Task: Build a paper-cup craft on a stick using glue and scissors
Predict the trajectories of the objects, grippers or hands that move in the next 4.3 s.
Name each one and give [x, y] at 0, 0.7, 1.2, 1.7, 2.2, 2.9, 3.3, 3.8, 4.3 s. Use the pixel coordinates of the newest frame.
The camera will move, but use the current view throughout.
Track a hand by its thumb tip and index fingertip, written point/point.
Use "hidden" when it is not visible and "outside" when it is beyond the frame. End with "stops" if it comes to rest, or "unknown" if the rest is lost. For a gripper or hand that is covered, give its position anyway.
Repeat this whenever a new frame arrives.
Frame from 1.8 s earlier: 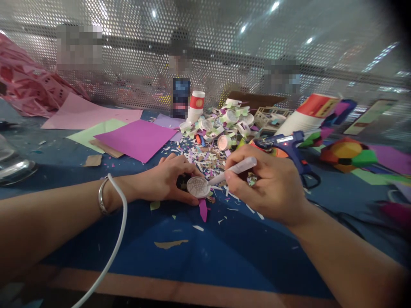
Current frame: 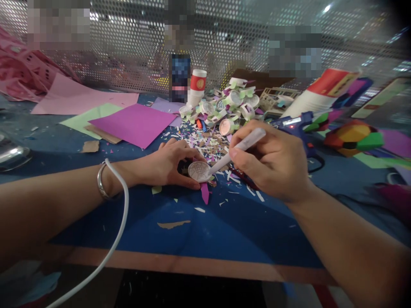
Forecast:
white pen: [236, 151] [236, 150] [237, 147] [234, 147] [232, 147] [231, 143] [221, 183] stops
round paper-cup base craft with purple strap: [200, 171] [200, 172] [200, 172] [200, 172] [200, 172] [192, 148] [194, 138] [203, 143] [203, 146]
left hand: [201, 188]/[204, 164] [201, 188]/[205, 165] [200, 187]/[205, 164] [199, 186]/[204, 165] [199, 188]/[203, 165] [198, 162]/[198, 139] [200, 155]/[198, 127] [206, 158]/[211, 131] [206, 161]/[210, 134]
right hand: [230, 150]/[235, 155] [228, 149]/[234, 154] [229, 146]/[234, 151] [227, 146]/[231, 151] [227, 147]/[229, 151] [231, 147]/[229, 145] [225, 160]/[217, 159] [217, 149]/[216, 145] [216, 149]/[216, 151]

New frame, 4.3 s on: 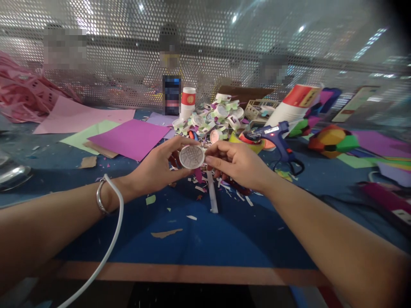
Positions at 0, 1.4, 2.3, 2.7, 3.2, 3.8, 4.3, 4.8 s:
round paper-cup base craft with purple strap: [191, 157] [190, 156] [190, 166] [182, 153] [187, 154] [192, 134] [206, 116] hidden
left hand: [195, 170]/[197, 146] [195, 174]/[196, 139] [197, 159]/[193, 159] [188, 146]/[184, 141] [189, 154]/[185, 140] [184, 155]/[173, 130] [184, 160]/[187, 143] [171, 150]/[175, 148]
right hand: [203, 159]/[204, 160] [202, 154]/[204, 158] [201, 160]/[204, 165] [198, 160]/[204, 167] [200, 157]/[205, 164] [199, 137]/[205, 144] [200, 106]/[202, 112] [205, 144]/[207, 150]

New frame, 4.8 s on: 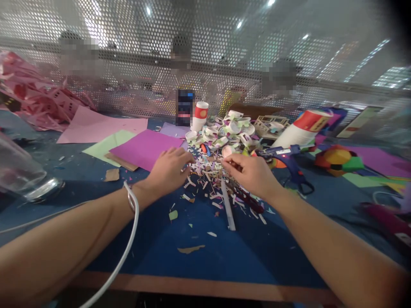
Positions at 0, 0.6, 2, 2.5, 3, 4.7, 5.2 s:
magenta paper sheet: [146, 149] [151, 144] [147, 142] [154, 140] hidden [146, 138] [146, 138]
brown cardboard sheet: [122, 161] [122, 161] [139, 163] [148, 160] [145, 160] stops
short red and white paper cup: [202, 111] [202, 111] [202, 111] [202, 111] [202, 111] hidden [213, 137]
left hand: [190, 166]/[193, 164] [170, 158]/[166, 153] [136, 149]/[119, 142] [150, 158]/[130, 126] unknown
right hand: [223, 164]/[224, 169] [226, 187]/[221, 188] [224, 192]/[221, 196] [223, 193]/[221, 196] [222, 192]/[221, 196] [222, 192]/[221, 196] [225, 183]/[223, 185]

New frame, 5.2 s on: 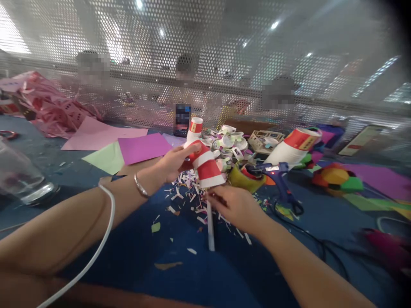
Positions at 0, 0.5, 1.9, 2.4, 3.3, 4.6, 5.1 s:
short red and white paper cup: [199, 152] [186, 174] [156, 170] stops
red and white paper cup: [209, 172] [210, 183] [202, 193] [192, 170] [195, 176] [197, 183] [201, 185]
dark red scissors: hidden [236, 220] [236, 220] [236, 220] [230, 208] [221, 187] [234, 187]
left hand: [203, 145]/[201, 150] [195, 164]/[189, 162] [208, 200]/[205, 178] [197, 177]/[188, 163] [203, 182]/[198, 174] [202, 182]/[199, 174] [207, 186]/[204, 176]
right hand: [210, 197]/[210, 199] [217, 191]/[208, 182] [210, 189]/[218, 202] [217, 192]/[223, 198] [226, 211]/[233, 213] [221, 181]/[223, 184] [227, 176]/[235, 183]

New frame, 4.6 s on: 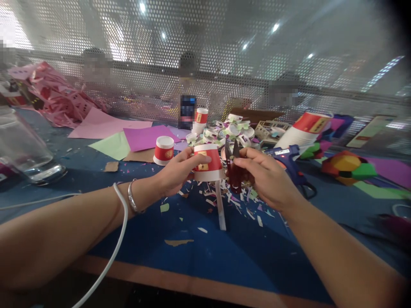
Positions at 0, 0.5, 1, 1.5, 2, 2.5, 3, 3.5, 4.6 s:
red and white paper cup: [207, 162] [211, 164] [215, 176] [219, 160] [223, 162] [214, 151] [215, 148] [212, 143] [211, 145]
dark red scissors: [233, 164] [247, 162] [243, 159] [251, 150] [254, 149] [253, 151] [229, 174] [228, 175] [228, 177]
left hand: [214, 159]/[209, 154] [219, 161]/[213, 156] [224, 184]/[217, 166] [221, 177]/[211, 150] [220, 159]/[217, 162] [214, 163]/[206, 143] [214, 164]/[201, 144] [212, 163]/[196, 143] [210, 166]/[198, 146]
right hand: [233, 159]/[234, 163] [239, 153]/[246, 161] [229, 159]/[235, 164] [237, 151]/[246, 159] [239, 153]/[245, 155] [241, 150]/[240, 164] [223, 159]/[217, 175] [220, 159]/[216, 178] [216, 161]/[218, 180]

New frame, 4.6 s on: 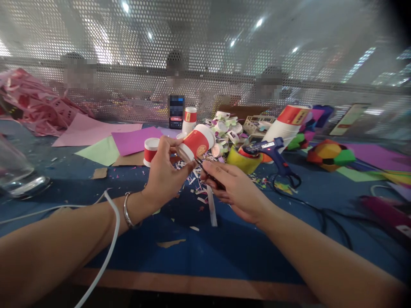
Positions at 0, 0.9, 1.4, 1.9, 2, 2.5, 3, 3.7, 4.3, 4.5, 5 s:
red and white paper cup: [196, 144] [207, 149] [206, 150] [208, 147] [208, 147] [209, 148] [209, 149] [209, 145] stops
left hand: [198, 165]/[184, 146] [204, 166]/[191, 154] [205, 167]/[193, 155] [205, 167]/[195, 152] [205, 165]/[193, 152] [202, 158]/[192, 156] [205, 168]/[198, 155] [205, 159]/[194, 149] [202, 156]/[191, 151] [203, 159]/[190, 156] [201, 156]/[189, 148]
right hand: [201, 159]/[205, 178] [206, 154]/[210, 175] stops

